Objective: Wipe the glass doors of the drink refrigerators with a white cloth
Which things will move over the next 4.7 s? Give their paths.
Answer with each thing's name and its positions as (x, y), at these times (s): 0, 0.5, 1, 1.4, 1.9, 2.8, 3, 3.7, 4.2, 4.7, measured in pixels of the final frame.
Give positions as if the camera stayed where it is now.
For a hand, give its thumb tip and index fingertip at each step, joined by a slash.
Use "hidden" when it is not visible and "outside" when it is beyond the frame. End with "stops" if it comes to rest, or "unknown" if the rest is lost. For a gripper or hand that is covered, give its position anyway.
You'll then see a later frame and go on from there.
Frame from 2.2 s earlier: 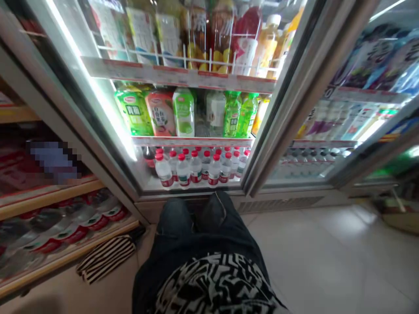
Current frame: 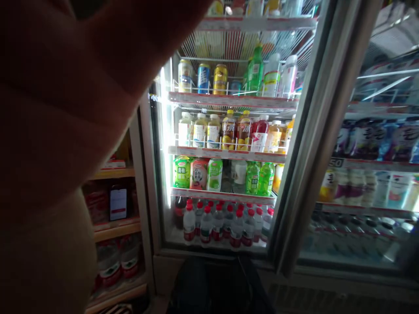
white cloth: hidden hidden (306, 121) (235, 174) (263, 163) (239, 164) (233, 169) (232, 159) (193, 157) (199, 153)

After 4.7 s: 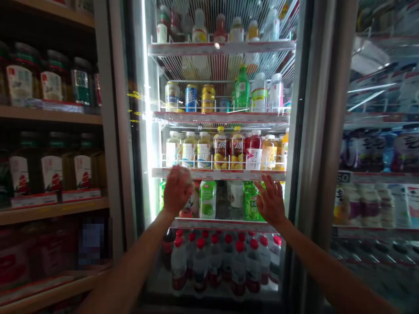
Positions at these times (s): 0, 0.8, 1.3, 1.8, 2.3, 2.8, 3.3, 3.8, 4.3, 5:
white cloth: (185, 177) (217, 196) (198, 198) (159, 190) (156, 192) (162, 192) (175, 205) (197, 211) (200, 202) (172, 197)
left hand: (192, 186)/(191, 175) (214, 204)/(220, 193) (202, 206)/(202, 193) (171, 192)/(160, 182) (168, 195)/(158, 183) (176, 198)/(169, 186) (184, 210)/(181, 197) (199, 220)/(202, 208) (200, 211)/(201, 197) (183, 201)/(178, 188)

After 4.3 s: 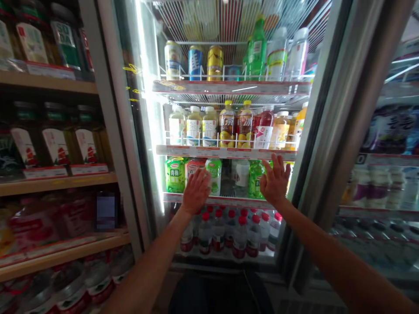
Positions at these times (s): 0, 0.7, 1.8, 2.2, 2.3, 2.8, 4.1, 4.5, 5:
white cloth: (205, 179) (177, 173) (169, 169) (202, 167) (180, 163) (186, 156) (220, 153) (194, 152) (188, 150)
left hand: (205, 187)/(206, 174) (188, 177)/(183, 164) (180, 171)/(173, 157) (206, 173)/(205, 160) (189, 165)/(183, 152) (194, 160)/(189, 147) (223, 163)/(226, 149) (198, 153)/(193, 140) (198, 154)/(193, 141)

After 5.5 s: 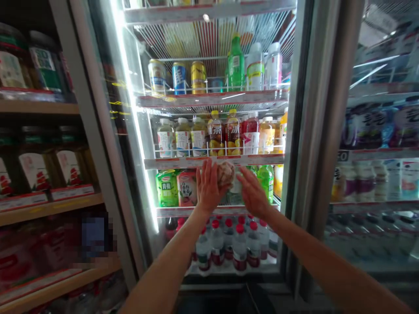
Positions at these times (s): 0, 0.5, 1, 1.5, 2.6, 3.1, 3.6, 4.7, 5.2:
white cloth: (225, 174) (208, 174) (230, 190) (236, 191) (239, 205) (236, 207) (251, 208) (219, 207) (218, 211)
left hand: (229, 182)/(218, 163) (207, 201)/(191, 182) (209, 203)/(193, 185) (210, 210)/(195, 193) (211, 217)/(198, 200) (211, 222)/(199, 205) (210, 224)/(200, 207) (196, 230)/(190, 212) (192, 236)/(190, 215)
right hand: (242, 187)/(233, 173) (208, 187)/(204, 180) (226, 205)/(220, 196) (237, 204)/(231, 194) (241, 220)/(233, 207) (238, 220)/(230, 209) (249, 220)/(243, 207) (221, 223)/(213, 212) (224, 222)/(212, 215)

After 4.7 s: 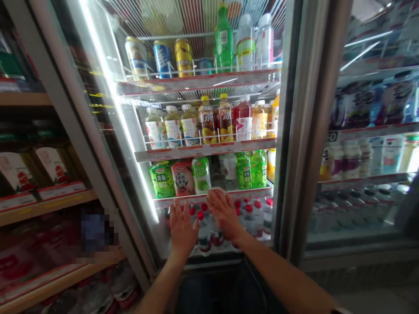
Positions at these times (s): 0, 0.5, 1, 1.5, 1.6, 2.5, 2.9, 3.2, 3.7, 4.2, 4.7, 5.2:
white cloth: (215, 194) (214, 198) (207, 207) (204, 206) (204, 202) (220, 204) (239, 206) (261, 174) (268, 175) (229, 183) (190, 202) (168, 212)
left hand: (194, 217)/(186, 201) (190, 224)/(187, 205) (185, 222)/(182, 202) (186, 223)/(182, 202) (185, 224)/(182, 202) (202, 226)/(202, 206) (212, 230)/(214, 211) (219, 228)/(221, 210) (217, 228)/(220, 210) (204, 228)/(206, 210) (181, 231)/(181, 211) (152, 237)/(153, 216)
right hand: (218, 209)/(209, 200) (220, 208)/(208, 202) (213, 209)/(201, 206) (211, 211)/(199, 208) (211, 208)/(198, 206) (227, 208)/(214, 205) (245, 212)/(232, 207) (259, 192)/(249, 182) (267, 190)/(259, 179) (233, 198)/(221, 190) (194, 211)/(183, 206) (171, 219)/(159, 216)

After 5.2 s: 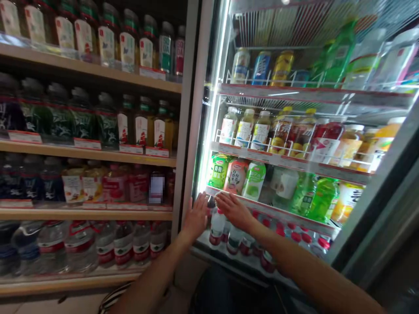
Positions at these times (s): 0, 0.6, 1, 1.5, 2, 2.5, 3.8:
white cloth: (222, 199) (195, 175) (206, 186) (242, 185) (285, 173) (292, 188) (374, 200)
left hand: (203, 213)/(207, 196) (180, 208)/(181, 190) (186, 201)/(187, 183) (216, 195)/(220, 177) (231, 197)/(230, 177) (239, 195)/(230, 176) (242, 195)/(229, 176)
right hand: (223, 206)/(214, 198) (193, 188)/(187, 182) (208, 194)/(200, 188) (243, 199)/(234, 190) (279, 194)/(271, 182) (292, 206)/(282, 194) (356, 215)/(366, 200)

